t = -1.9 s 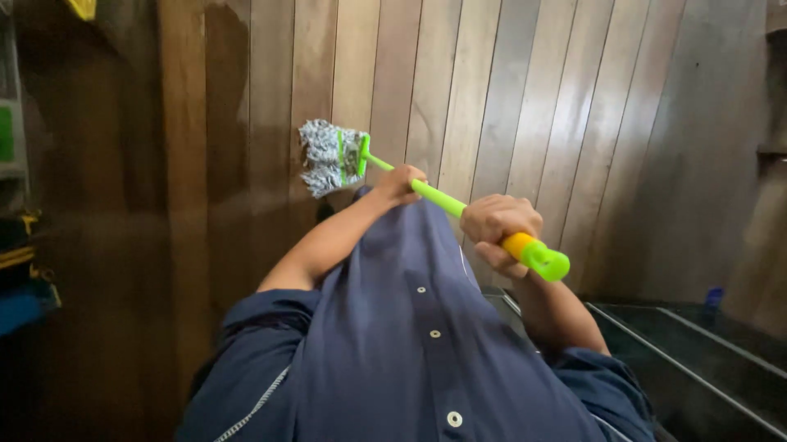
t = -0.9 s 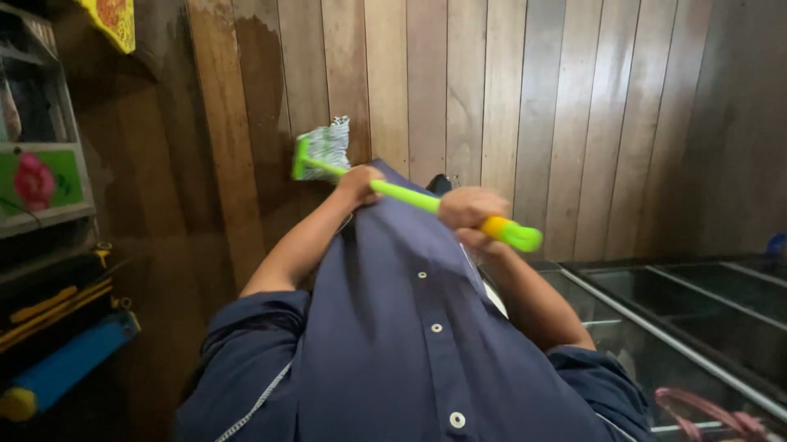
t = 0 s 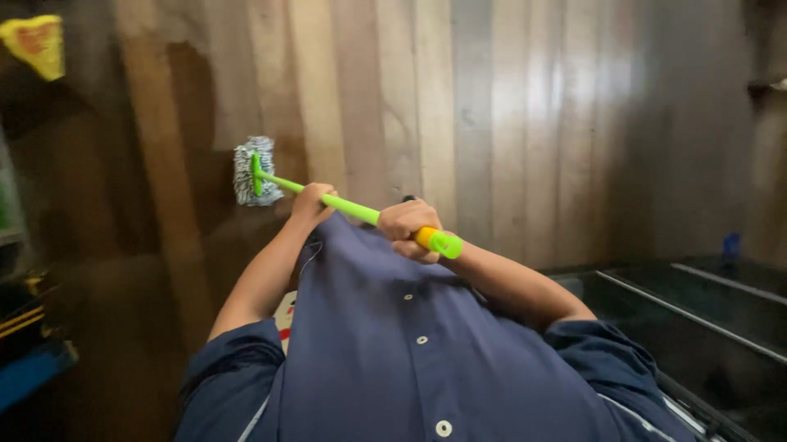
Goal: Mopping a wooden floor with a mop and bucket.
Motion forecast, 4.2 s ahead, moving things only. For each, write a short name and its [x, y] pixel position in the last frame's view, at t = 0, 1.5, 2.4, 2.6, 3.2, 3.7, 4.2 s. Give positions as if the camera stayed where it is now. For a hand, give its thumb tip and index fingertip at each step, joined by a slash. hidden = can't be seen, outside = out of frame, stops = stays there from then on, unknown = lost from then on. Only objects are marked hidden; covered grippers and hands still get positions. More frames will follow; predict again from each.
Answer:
string mop with green handle: [331, 200] [447, 180] [581, 160] [581, 161] [627, 163] [749, 140] [784, 132]
left hand: [339, 198]/[333, 200] [425, 186]/[419, 184] [539, 172]/[527, 175] [539, 170]/[523, 174] [565, 173]/[557, 174] [675, 152]/[665, 155] [704, 150]/[688, 152]
right hand: [399, 241]/[418, 236] [553, 204]/[571, 201] [736, 183]/[750, 184] [731, 187]/[751, 184] outside outside outside

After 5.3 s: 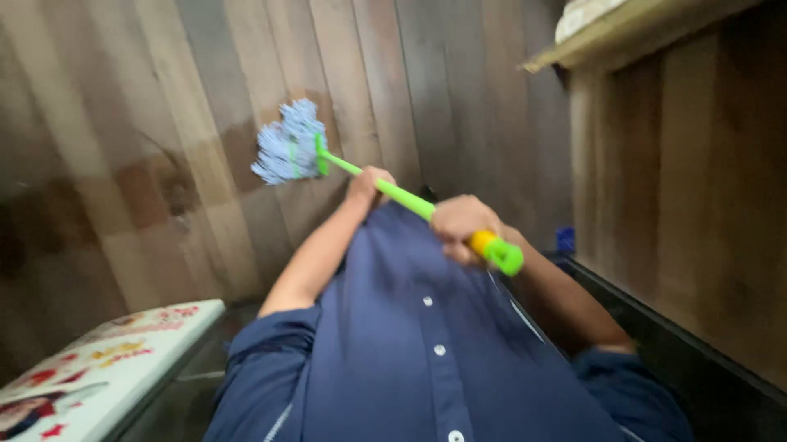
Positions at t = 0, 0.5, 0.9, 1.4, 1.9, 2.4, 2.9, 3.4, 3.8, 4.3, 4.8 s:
string mop with green handle: [385, 187] [426, 154] [442, 138] [505, 142] [624, 121] [612, 122] [529, 138] [567, 135] [658, 119] [606, 121] [476, 140]
left hand: [390, 187]/[389, 192] [429, 170]/[420, 173] [439, 148]/[429, 153] [472, 147]/[472, 158] [594, 126]/[579, 130] [576, 134]/[566, 138] [500, 148]/[501, 146] [532, 147]/[530, 146] [617, 131]/[615, 125] [580, 140]/[573, 137] [453, 158]/[453, 156]
right hand: [445, 245]/[465, 245] [484, 197]/[507, 197] [525, 158]/[551, 157] [650, 163]/[665, 161] [716, 183]/[753, 169] [759, 171]/outside [676, 168]/[694, 163] [760, 165]/[777, 159] outside [733, 189]/[763, 186] [601, 165]/[618, 162]

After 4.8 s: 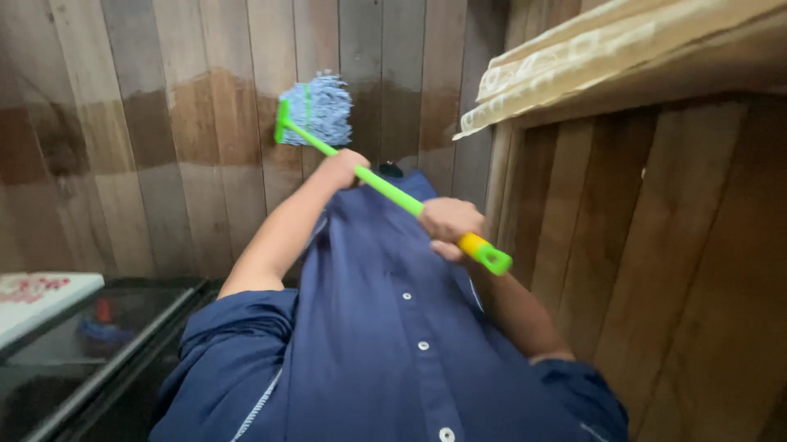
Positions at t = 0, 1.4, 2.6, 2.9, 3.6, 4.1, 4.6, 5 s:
string mop with green handle: [364, 174] [199, 155] [6, 179] outside outside outside outside outside
left hand: [362, 178]/[362, 176] [236, 157]/[232, 158] [91, 166]/[78, 171] [61, 160]/[53, 166] [40, 148]/[36, 146] outside outside outside
right hand: [432, 242]/[453, 242] [214, 212]/[240, 212] outside/[11, 239] outside outside outside outside outside

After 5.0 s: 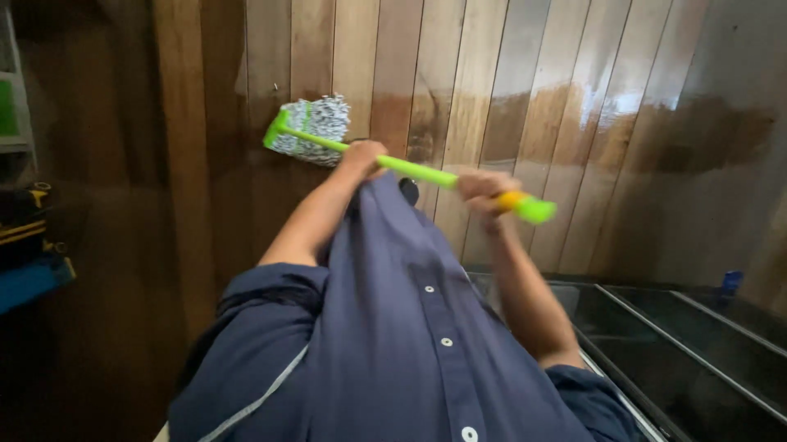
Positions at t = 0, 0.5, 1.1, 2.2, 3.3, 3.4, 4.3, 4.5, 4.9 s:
string mop with green handle: [386, 162] [301, 172] [244, 165] [176, 131] outside outside outside outside outside
left hand: [380, 172]/[378, 169] [317, 167]/[315, 170] [279, 167]/[266, 162] [238, 134]/[227, 130] outside outside outside outside outside
right hand: [477, 198]/[496, 201] [318, 242]/[334, 246] [234, 233]/[245, 245] [91, 199]/[108, 214] outside outside outside outside outside

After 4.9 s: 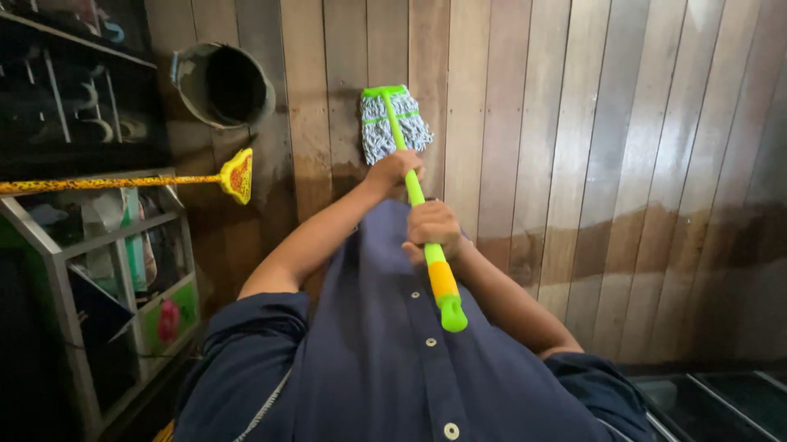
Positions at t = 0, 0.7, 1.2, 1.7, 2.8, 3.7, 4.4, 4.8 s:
string mop with green handle: [412, 179] [415, 172] [426, 158] [438, 132] [412, 27] [406, 55] outside outside
left hand: [418, 174]/[413, 172] [424, 177]/[419, 174] [437, 155]/[427, 157] [448, 136]/[436, 140] [429, 47]/[416, 46] [418, 70]/[411, 71] [440, 16]/[425, 19] [457, 12]/[441, 9]
right hand: [400, 242]/[420, 242] [405, 212]/[420, 218] [422, 190]/[439, 195] [449, 165]/[464, 167] [395, 59]/[413, 65] [384, 77]/[400, 79] outside outside

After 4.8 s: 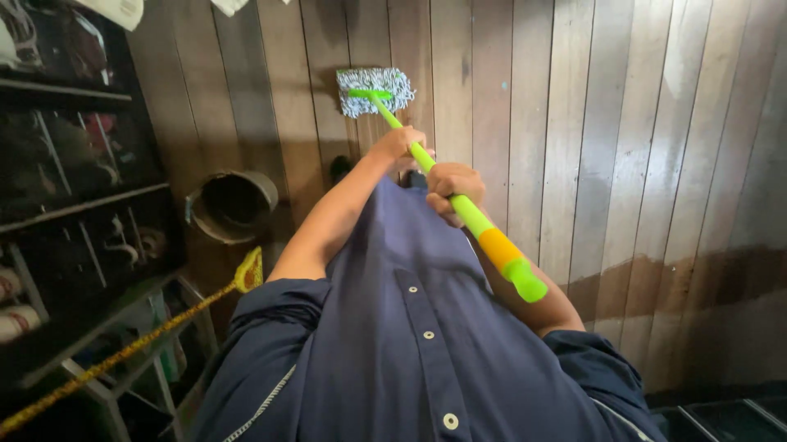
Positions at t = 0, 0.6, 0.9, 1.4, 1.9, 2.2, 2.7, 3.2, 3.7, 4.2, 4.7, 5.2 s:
string mop with green handle: [417, 151] [392, 88] [377, 73] [380, 80] [373, 73] [373, 72] [375, 81] [399, 153] [423, 218] [433, 292] [442, 305] [501, 320]
left hand: [433, 157]/[419, 154] [402, 102]/[403, 99] [395, 86]/[386, 79] [395, 98]/[388, 81] [390, 84]/[380, 73] [385, 87]/[385, 67] [392, 94]/[382, 83] [415, 150]/[405, 142] [433, 205]/[421, 202] [429, 272]/[431, 270] [436, 274]/[439, 271] [485, 281]/[479, 281]
right hand: [429, 191]/[445, 197] [371, 143]/[395, 149] [356, 133]/[373, 137] [369, 135]/[380, 137] [358, 124]/[372, 124] [359, 120]/[371, 122] [361, 132]/[372, 134] [394, 214]/[406, 214] [427, 277]/[439, 277] [444, 341]/[454, 344] [465, 376]/[472, 375] [593, 412]/[593, 405]

